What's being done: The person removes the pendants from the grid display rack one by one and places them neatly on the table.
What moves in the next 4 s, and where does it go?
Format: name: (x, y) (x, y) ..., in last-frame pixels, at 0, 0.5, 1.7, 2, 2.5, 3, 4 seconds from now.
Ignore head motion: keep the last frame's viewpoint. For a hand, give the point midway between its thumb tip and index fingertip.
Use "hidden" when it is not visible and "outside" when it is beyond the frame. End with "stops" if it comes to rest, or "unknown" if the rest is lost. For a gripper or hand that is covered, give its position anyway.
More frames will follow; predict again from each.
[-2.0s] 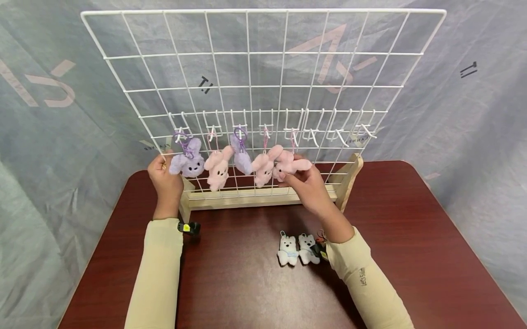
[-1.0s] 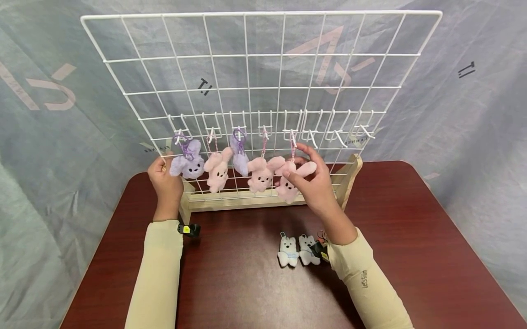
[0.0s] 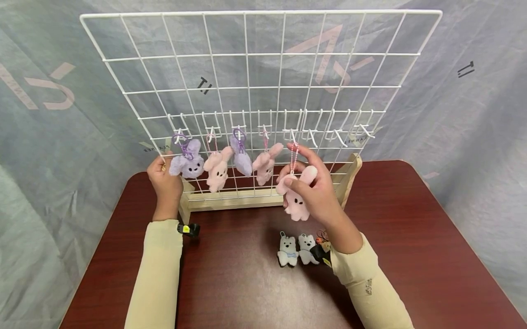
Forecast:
pink plush bunny pendant: (297, 196) (299, 198) (295, 205) (295, 206) (290, 210) (285, 215) (279, 228)
right hand: (287, 163) (287, 164) (284, 181) (283, 183) (275, 191) (270, 198) (262, 213)

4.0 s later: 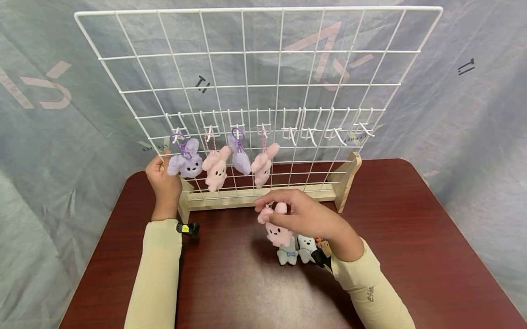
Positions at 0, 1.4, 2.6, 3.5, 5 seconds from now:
pink plush bunny pendant: (278, 228) (270, 242) (269, 252) stops
right hand: (261, 213) (266, 223) (261, 231) (261, 230) (262, 180)

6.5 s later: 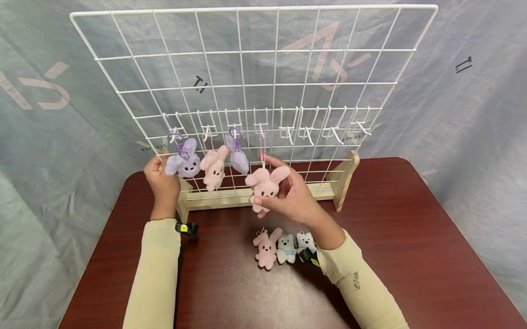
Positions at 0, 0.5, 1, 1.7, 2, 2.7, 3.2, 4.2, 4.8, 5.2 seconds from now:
pink plush bunny pendant: (265, 189) (267, 193) (268, 194) (273, 202) (274, 201) (257, 220) (252, 231) (250, 242) (250, 247) (249, 248)
right hand: (257, 178) (256, 182) (258, 183) (263, 185) (265, 179) (255, 196) (250, 208) (244, 224) (243, 233) (243, 236)

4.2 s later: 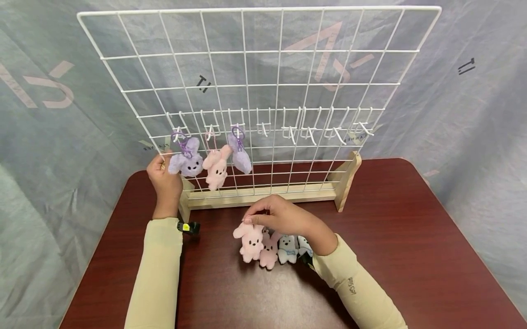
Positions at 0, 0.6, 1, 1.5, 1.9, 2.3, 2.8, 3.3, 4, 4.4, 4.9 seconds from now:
right hand: (245, 223) (245, 232) (245, 235) (245, 235) (247, 232) (248, 234) (251, 230) (259, 232) (243, 182) (245, 162) (250, 162)

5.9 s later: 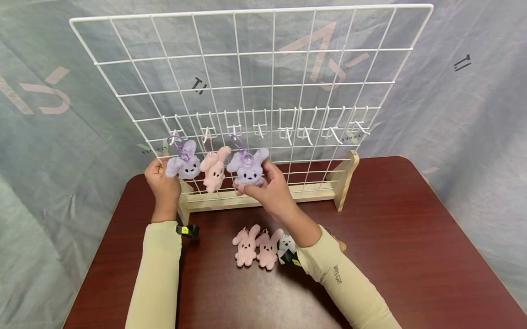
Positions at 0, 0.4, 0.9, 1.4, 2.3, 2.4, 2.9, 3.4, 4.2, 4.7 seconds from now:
purple plush bunny pendant: (249, 172) (242, 179) (247, 182) (246, 186) (242, 196) (240, 200) (239, 208) (237, 216) (229, 234) (227, 237)
right hand: (243, 175) (238, 169) (239, 170) (238, 179) (238, 189) (236, 191) (236, 205) (228, 206) (220, 221) (217, 223)

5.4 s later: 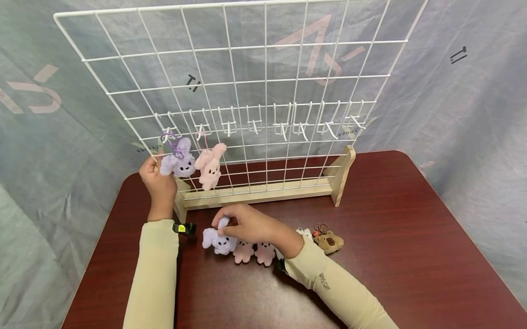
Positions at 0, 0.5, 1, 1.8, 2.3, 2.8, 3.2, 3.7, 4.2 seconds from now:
purple plush bunny pendant: (222, 240) (222, 246) (226, 250) (232, 250) stops
pink plush bunny pendant: (209, 167) (209, 167) (209, 167) (209, 167) (209, 167) (209, 167) (207, 170) (209, 190) (205, 198)
right hand: (217, 231) (221, 237) (225, 240) (232, 237) (222, 222) (215, 187) (207, 175) (202, 175) (197, 185)

